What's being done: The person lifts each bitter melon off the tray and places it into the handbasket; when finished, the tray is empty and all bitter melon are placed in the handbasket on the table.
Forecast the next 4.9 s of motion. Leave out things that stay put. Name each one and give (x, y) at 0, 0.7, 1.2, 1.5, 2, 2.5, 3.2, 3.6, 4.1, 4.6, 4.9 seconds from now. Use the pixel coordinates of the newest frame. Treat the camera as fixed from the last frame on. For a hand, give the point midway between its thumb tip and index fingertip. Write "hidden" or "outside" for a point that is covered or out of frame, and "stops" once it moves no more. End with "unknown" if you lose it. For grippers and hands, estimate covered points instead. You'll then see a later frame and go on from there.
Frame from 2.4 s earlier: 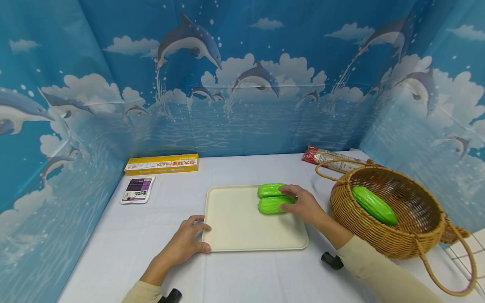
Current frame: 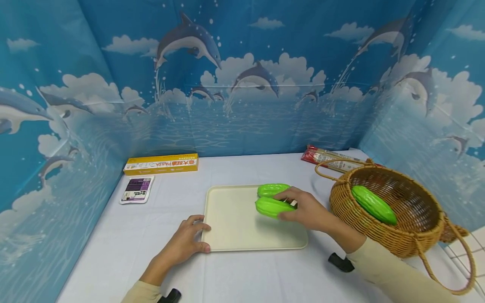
green bitter melon: (277, 208) (310, 198) (348, 186) (376, 175) (393, 178) (391, 183) (381, 187) (378, 189) (375, 191) (379, 192) (379, 192)
right hand: (283, 207) (315, 196) (355, 181) (380, 171) (397, 172) (392, 176) (384, 179) (382, 182) (384, 181) (399, 156) (366, 159)

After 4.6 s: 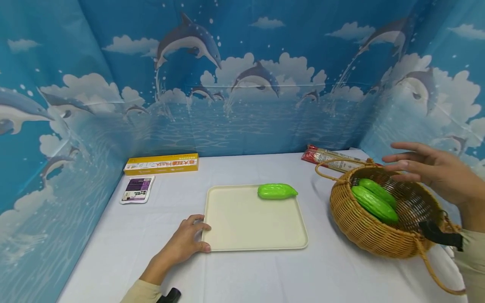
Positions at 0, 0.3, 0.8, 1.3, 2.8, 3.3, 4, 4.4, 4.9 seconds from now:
green bitter melon: (277, 192) (277, 192) (277, 192) (277, 192) (274, 191) (285, 198) (333, 189) (364, 173) (392, 160)
right hand: (399, 156) (367, 159) (292, 178) (282, 182) (279, 190) (292, 196) (338, 185) (365, 166) (395, 152)

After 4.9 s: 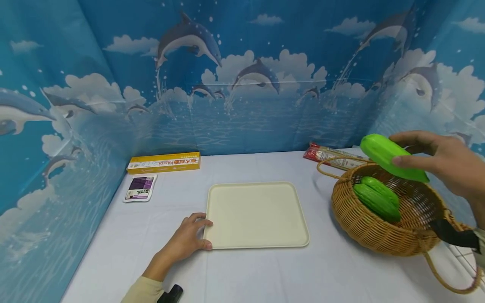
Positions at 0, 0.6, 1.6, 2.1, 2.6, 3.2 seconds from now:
green bitter melon: (394, 157) (392, 179) (377, 200) (376, 200) (375, 202) (375, 205)
right hand: (396, 149) (387, 168) (369, 187) (368, 186) (368, 189) (371, 189)

